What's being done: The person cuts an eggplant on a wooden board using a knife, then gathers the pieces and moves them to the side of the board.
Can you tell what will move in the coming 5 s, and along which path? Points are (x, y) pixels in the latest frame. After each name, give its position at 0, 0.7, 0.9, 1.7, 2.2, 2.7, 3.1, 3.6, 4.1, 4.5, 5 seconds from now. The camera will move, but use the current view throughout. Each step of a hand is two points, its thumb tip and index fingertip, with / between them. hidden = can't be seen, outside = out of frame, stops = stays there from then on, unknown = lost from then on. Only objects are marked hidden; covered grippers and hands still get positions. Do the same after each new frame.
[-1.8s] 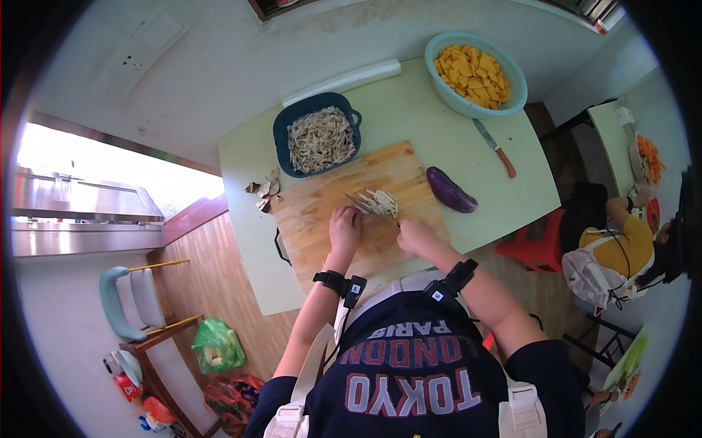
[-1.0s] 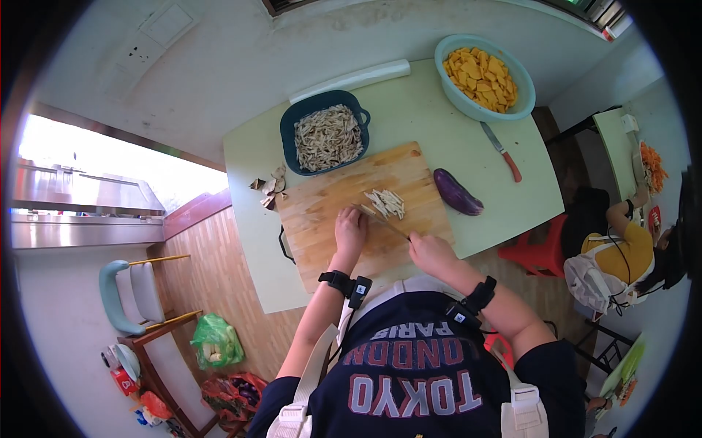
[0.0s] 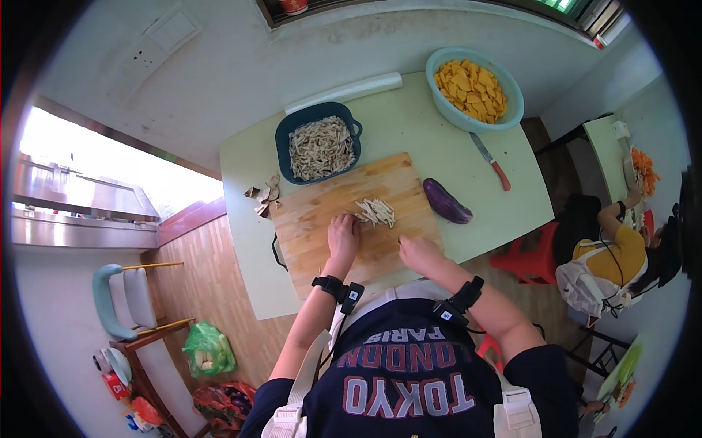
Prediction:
cleaver with wooden handle: (375, 227) (377, 226) (377, 232) (378, 228) (381, 234) (365, 221) (373, 224) (379, 233) (378, 227) (422, 221) (395, 225)
left hand: (356, 223)/(355, 220) (358, 224)/(356, 221) (354, 226)/(353, 224) (357, 223)/(357, 219) (357, 225)/(355, 222) (357, 223)/(355, 221) (356, 225)/(355, 222) (356, 226)/(354, 223) (355, 225)/(354, 218) (370, 221)/(368, 208) (377, 229)/(363, 207)
right hand: (404, 248)/(406, 246) (398, 244)/(402, 242) (394, 256)/(397, 254) (395, 253)/(399, 256) (404, 255)/(409, 255) (391, 248)/(395, 248) (396, 247)/(401, 248) (402, 256)/(404, 256) (403, 249)/(406, 252) (436, 245)/(440, 254) (407, 248)/(409, 254)

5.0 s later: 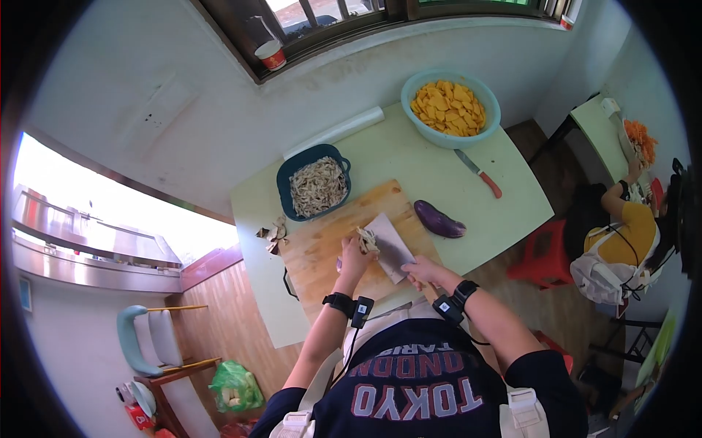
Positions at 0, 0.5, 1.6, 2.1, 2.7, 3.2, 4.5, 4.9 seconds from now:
cleaver with wooden handle: (389, 247) (359, 207) (405, 239) (406, 243) (388, 247) (367, 250) (361, 251) (346, 245)
bunch of thin eggplant strips: (367, 241) (332, 193) hidden hidden hidden hidden hidden hidden
short purple eggplant chunk: (339, 265) (339, 265) (339, 265) (339, 265) (352, 246) (351, 240) stops
left hand: (375, 254)/(360, 235) (339, 206)/(319, 187) (357, 239)/(354, 234) (316, 201)/(314, 195) (357, 254)/(348, 246) (354, 254)/(352, 243) stops
right hand: (404, 267)/(406, 273) (373, 238)/(376, 246) (428, 261)/(435, 257) (429, 267)/(436, 259) (417, 266)/(414, 255) (401, 269)/(400, 257) (399, 267)/(396, 258) (380, 255)/(375, 243)

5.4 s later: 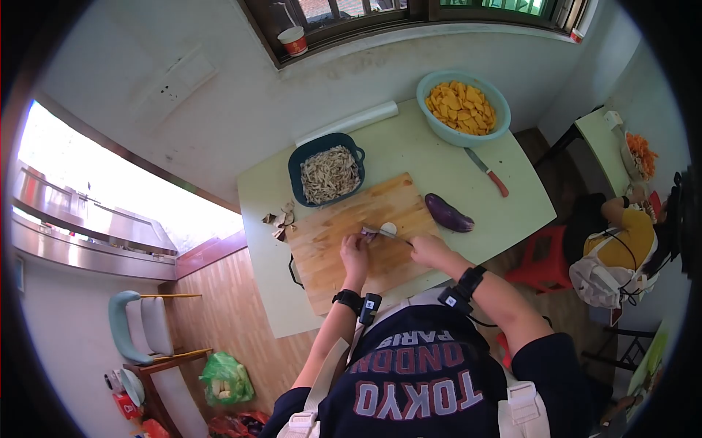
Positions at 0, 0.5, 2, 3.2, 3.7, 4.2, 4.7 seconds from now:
cleaver with wooden handle: (388, 235) (377, 242) (383, 244) (376, 242) (373, 243) (363, 232) (379, 235)
right hand: (415, 252)/(412, 247) (414, 260)/(410, 243) (416, 265)/(415, 253) (408, 263)/(404, 251) (410, 266)/(408, 256) (395, 251)/(396, 252) (398, 244)/(408, 249)

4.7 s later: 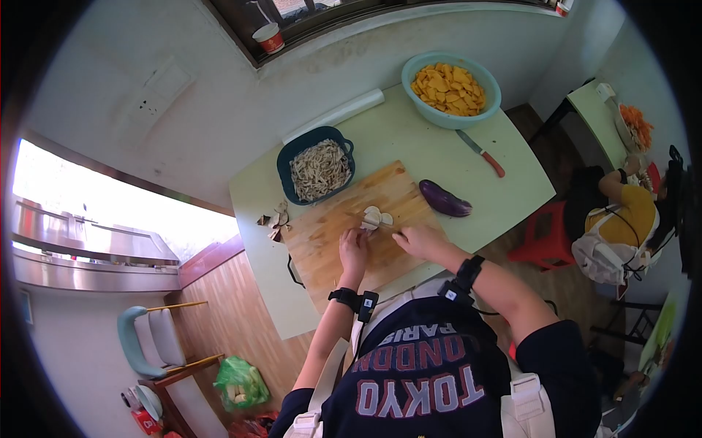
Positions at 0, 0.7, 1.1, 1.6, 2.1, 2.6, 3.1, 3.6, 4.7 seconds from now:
cleaver with wooden handle: (374, 228) (365, 237) (357, 223) (367, 234) (364, 236) (349, 227) (371, 237) (367, 238) (396, 208)
right hand: (394, 236)/(406, 240) (392, 255)/(400, 250) (381, 231)/(390, 234) (397, 249)/(403, 248) (395, 253)/(397, 250) (379, 240)/(383, 240) (402, 254)/(406, 253) (401, 257)/(402, 254) (418, 230)/(416, 227)

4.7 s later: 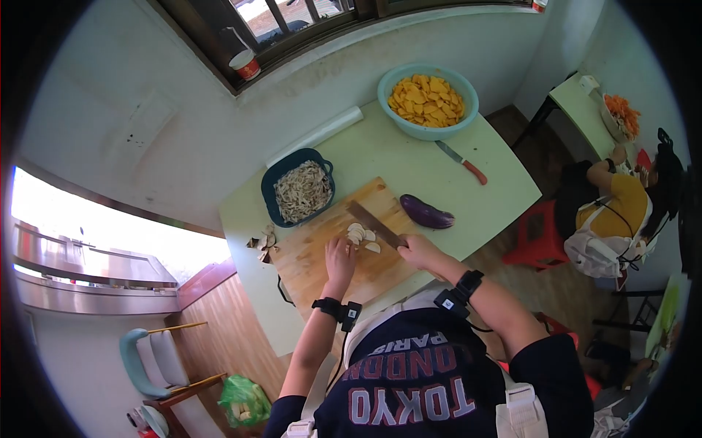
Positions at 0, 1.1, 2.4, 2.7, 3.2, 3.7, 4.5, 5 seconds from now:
cleaver with wooden handle: (376, 226) (389, 247) (362, 251) (356, 256) (356, 259) (345, 256) (355, 238) (363, 231)
left hand: (352, 246)/(350, 243) (351, 236)/(347, 229) (348, 255)/(345, 254) (344, 259)/(342, 251) (345, 261)/(341, 252) (347, 260)/(343, 253) (346, 256)/(344, 254) (349, 252)/(344, 250)
right hand: (399, 245)/(397, 242) (418, 263)/(414, 259) (393, 266)/(391, 262) (391, 272)/(389, 261) (390, 274)/(390, 266) (377, 271)/(377, 263) (377, 258)/(386, 264) (387, 252)/(396, 258)

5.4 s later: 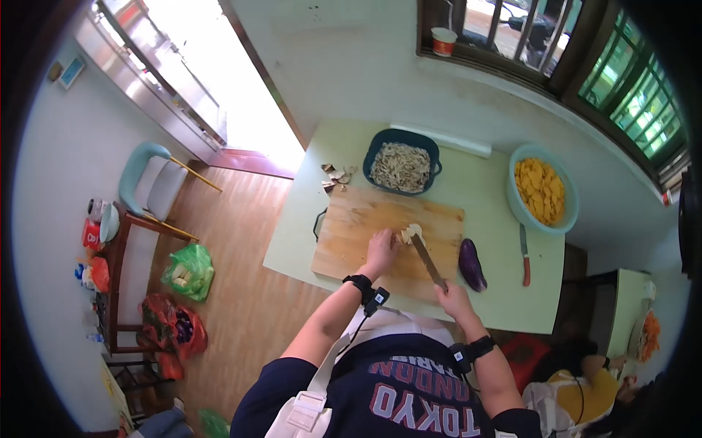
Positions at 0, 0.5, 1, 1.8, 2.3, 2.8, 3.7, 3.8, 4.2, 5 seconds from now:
cleaver with wooden handle: (427, 258) (423, 252) (433, 267) (443, 262) (452, 264) (417, 259) (412, 255) (412, 255) (409, 254) (401, 252)
left hand: (398, 242)/(396, 236) (395, 243)/(396, 236) (398, 241)/(399, 234) (406, 239)/(415, 235) (402, 243)/(401, 236) (394, 245)/(388, 239) (397, 253)/(394, 245) stops
right hand: (437, 287)/(441, 286) (426, 279)/(429, 277) (429, 292)/(432, 293) (446, 290)/(446, 294) (453, 290)/(450, 295) (427, 280)/(429, 287) (424, 278)/(427, 283) (424, 277)/(428, 282) (420, 278)/(424, 281) (415, 284)/(418, 282)

